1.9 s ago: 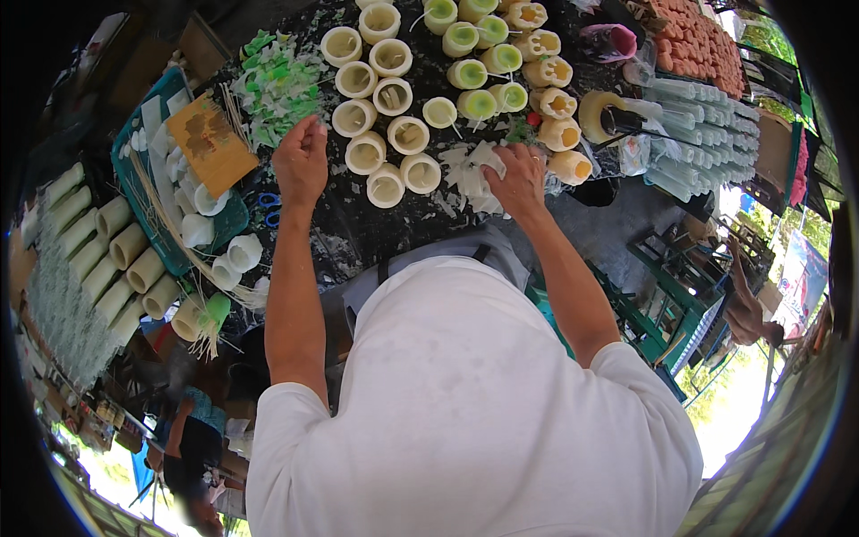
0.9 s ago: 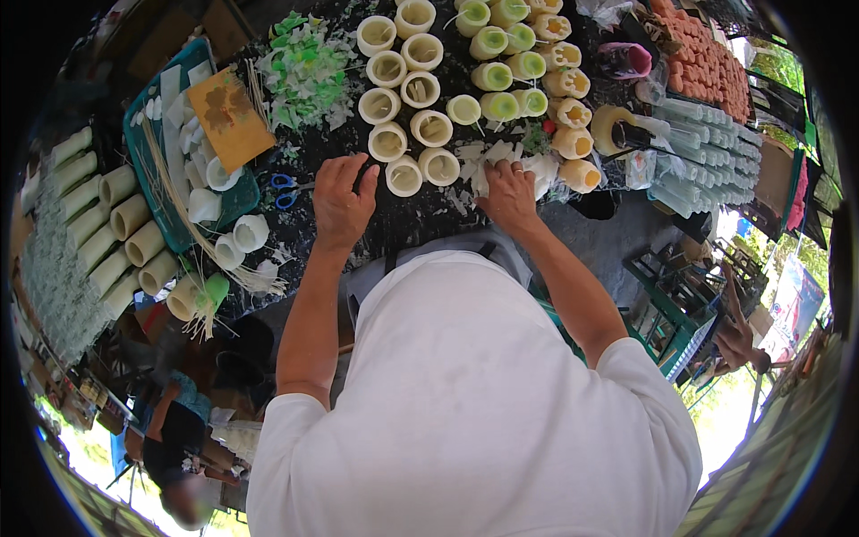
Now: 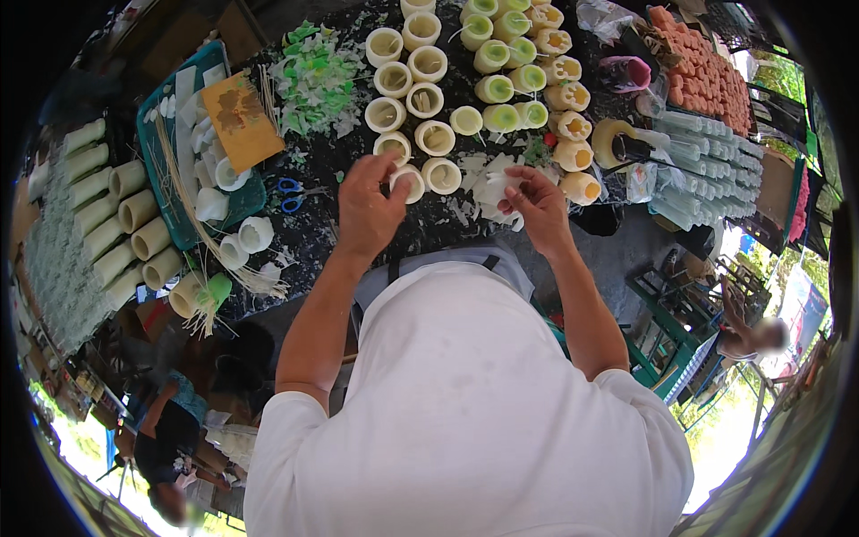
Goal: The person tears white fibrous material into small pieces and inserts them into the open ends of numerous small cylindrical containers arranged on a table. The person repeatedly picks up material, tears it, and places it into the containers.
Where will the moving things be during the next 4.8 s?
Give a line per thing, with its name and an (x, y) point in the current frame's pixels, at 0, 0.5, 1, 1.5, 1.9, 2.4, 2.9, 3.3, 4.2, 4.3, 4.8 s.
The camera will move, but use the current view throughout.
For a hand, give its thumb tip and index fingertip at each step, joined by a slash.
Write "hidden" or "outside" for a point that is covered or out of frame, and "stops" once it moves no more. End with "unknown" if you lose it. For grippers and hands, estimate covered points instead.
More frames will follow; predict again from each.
white wax piece: (505, 189) (449, 207) (423, 215) (412, 136) (419, 147) (428, 160) (437, 173) (436, 159) (394, 158) (397, 160) hidden
left hand: (410, 175)/(401, 155) (441, 218)/(439, 197) (401, 207)/(406, 204) (392, 123)/(393, 109) (390, 106)/(389, 101) (367, 90)/(375, 85) (391, 180)/(386, 164) (392, 158)/(389, 155) (384, 156)/(382, 151) (385, 158)/(383, 153) (401, 171)/(399, 161)
right hand: (505, 188)/(506, 168) (460, 225)/(458, 195) (429, 233)/(427, 211) (425, 143)/(418, 135) (410, 126)/(398, 115) (411, 136)/(411, 123) (448, 175)/(446, 173) (448, 164)/(451, 156) (407, 166)/(405, 157) (411, 171)/(408, 163) (538, 187)/(551, 188)

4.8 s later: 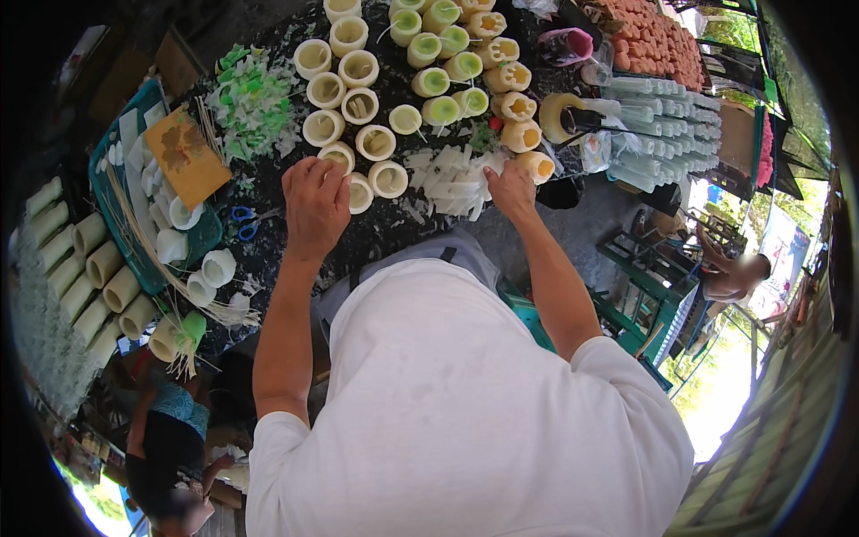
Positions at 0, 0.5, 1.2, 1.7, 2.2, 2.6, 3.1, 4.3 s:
white wax piece: hidden (496, 156) (373, 66) hidden hidden hidden hidden hidden
white wax piece: hidden hidden hidden hidden hidden (476, 169) (475, 180) (418, 142)
left hand: (347, 180)/(343, 171) (417, 202)/(418, 192) (354, 59)/(356, 54) (356, 57)/(365, 41) (409, 142)/(414, 124) (461, 207)/(461, 190) (455, 204)/(454, 188) (406, 157)/(408, 143)
right hand: (490, 172)/(504, 171) (495, 163)/(500, 159) (388, 72)/(380, 58) (404, 76)/(400, 67) (475, 177)/(497, 160) (463, 187)/(487, 154) (470, 198)/(477, 174) (421, 140)/(413, 134)

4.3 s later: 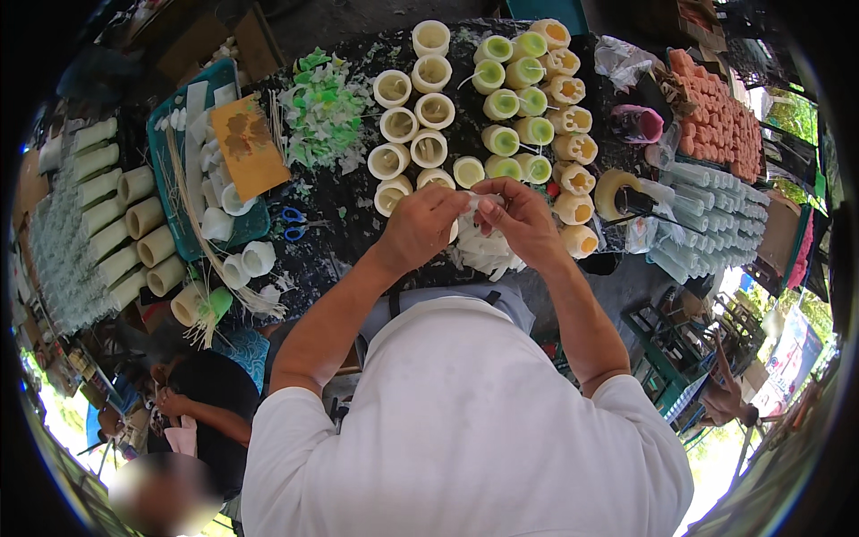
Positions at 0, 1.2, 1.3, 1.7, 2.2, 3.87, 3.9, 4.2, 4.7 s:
white wax piece: hidden hidden hidden hidden (498, 237) (445, 78) (444, 81) (419, 118) (450, 80)
left hand: (461, 213)/(466, 201) (434, 112)/(436, 100) (449, 147)/(450, 136) (486, 275)/(490, 267) (480, 245)/(490, 235) (427, 73)/(427, 67) (426, 72)/(427, 67) (418, 93)/(433, 92) (425, 70)/(426, 67)
right hand: (479, 202)/(472, 193) (524, 222)/(531, 215) (521, 255)/(535, 240) (533, 247)/(540, 236) (498, 240)/(487, 234) (448, 73)/(451, 61) (450, 75)/(453, 63) (418, 134)/(422, 110) (455, 94)/(460, 78)

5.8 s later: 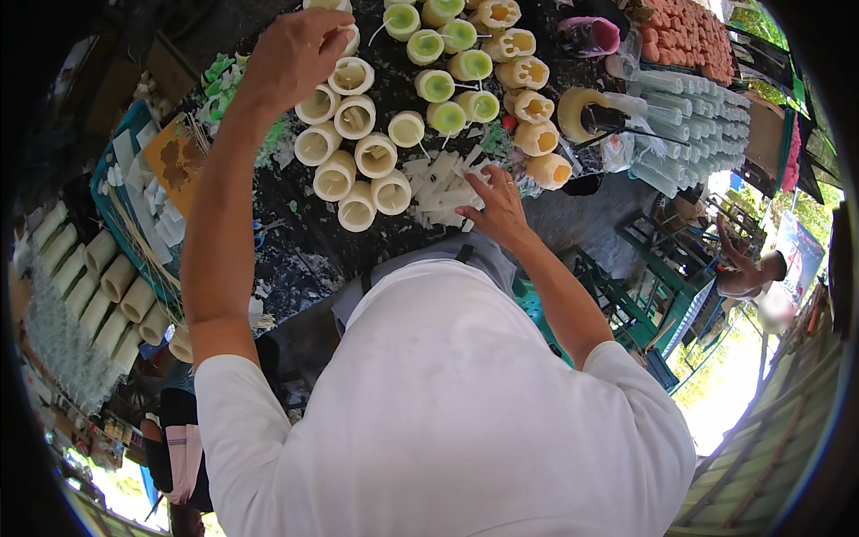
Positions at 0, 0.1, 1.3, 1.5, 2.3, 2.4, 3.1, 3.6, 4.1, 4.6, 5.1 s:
white wax strip: hidden hidden (375, 70) (378, 93) (318, 57) (318, 69) (327, 166) (342, 127) (359, 82) (300, 54) hidden
small white wax piece: hidden hidden (281, 134) (289, 79) hidden hidden hidden hidden hidden hidden hidden
left hand: (346, 39)/(349, 25) (391, 122)/(393, 106) (272, 105)/(284, 107) (285, 79)/(283, 77) (277, 79)/(276, 67) (266, 98)/(259, 82) (312, 166)/(314, 156) (335, 139)/(339, 123) (295, 66)/(296, 62) (296, 54)/(294, 49) (401, 167)/(401, 148)
right hand: (465, 208)/(467, 180) (456, 208)/(458, 188) (376, 80)/(373, 68) (382, 102)/(379, 89) (322, 72)/(314, 51) (324, 102)/(322, 78) (323, 172)/(322, 172) (343, 140)/(335, 129) (370, 90)/(358, 79) (320, 71)/(304, 58) (492, 166)/(499, 160)

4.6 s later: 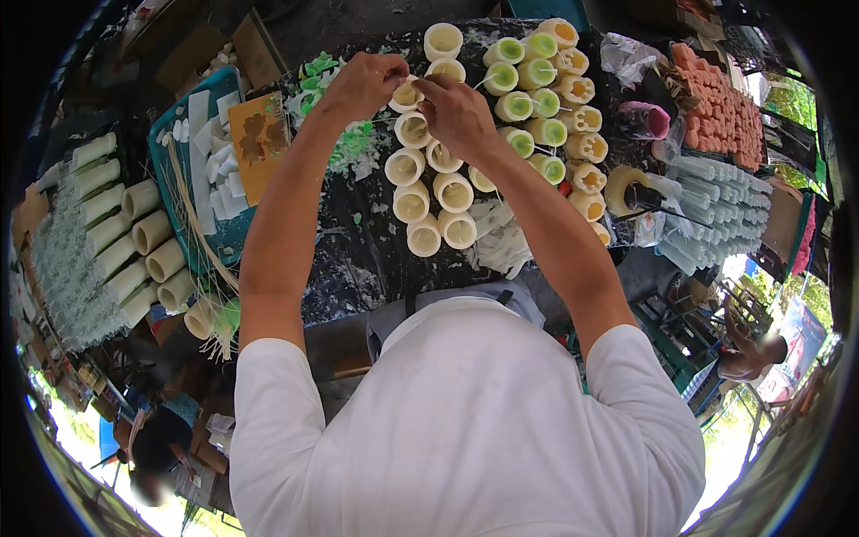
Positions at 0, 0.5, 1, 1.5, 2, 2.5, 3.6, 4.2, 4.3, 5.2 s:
white wax strip: hidden hidden hidden hidden (539, 232) (531, 225) (446, 133) (466, 141) (450, 137) hidden
left hand: (404, 78)/(401, 73) (484, 206)/(487, 191) (496, 256)/(498, 246) (511, 223)/(510, 213) (521, 238)/(519, 229) (510, 233)/(506, 227) (404, 144)/(408, 137) (409, 124)/(410, 119) (410, 120)/(411, 116) (438, 164)/(437, 148)
right hand: (425, 102)/(414, 86) (543, 224)/(550, 220) (534, 215)/(533, 205) (521, 225)/(520, 203) (534, 238)/(529, 223) (524, 229)/(523, 219) (453, 142)/(454, 131) (453, 148)/(452, 131) (443, 141)/(445, 127) (535, 219)/(540, 213)

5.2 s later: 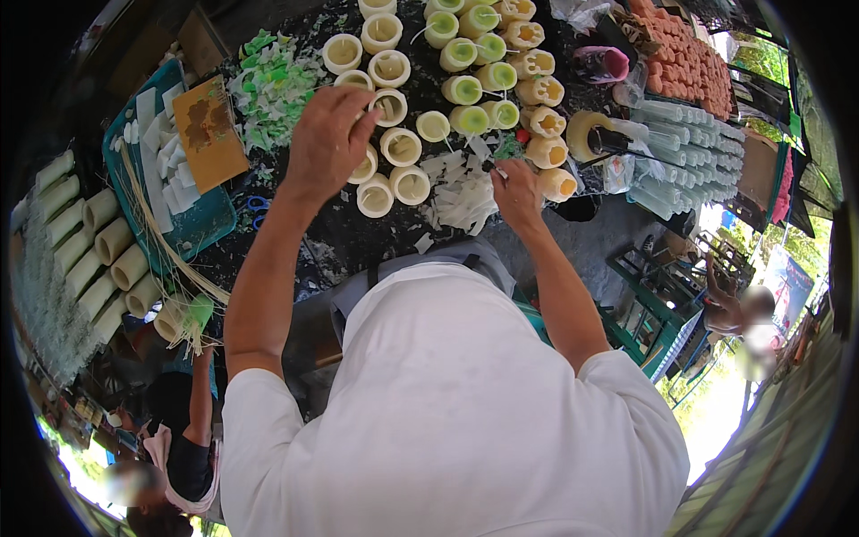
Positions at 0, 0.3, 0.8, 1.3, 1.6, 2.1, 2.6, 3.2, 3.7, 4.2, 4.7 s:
white wax piece: hidden hidden (463, 112) (430, 30) outside hidden hidden hidden hidden hidden hidden
thin white wax strip: hidden hidden hidden hidden hidden hidden hidden hidden hidden (513, 173) (415, 18)
left hand: (377, 116)/(374, 100) (414, 227)/(412, 215) (340, 102)/(332, 85) (357, 9)/outside (359, 7)/(361, 4) outside (371, 0)/outside outside (345, 29)/(346, 14) (405, 99)/(404, 81) outside
right hand: (494, 171)/(498, 164) (486, 150)/(488, 141) (469, 121)/(472, 103) (441, 40)/(443, 24) (399, 3)/outside (422, 33)/(431, 15) (503, 195)/(514, 195) (487, 191)/(482, 168) (492, 186)/(483, 174) (515, 183)/(511, 163) (425, 28)/(429, 15)

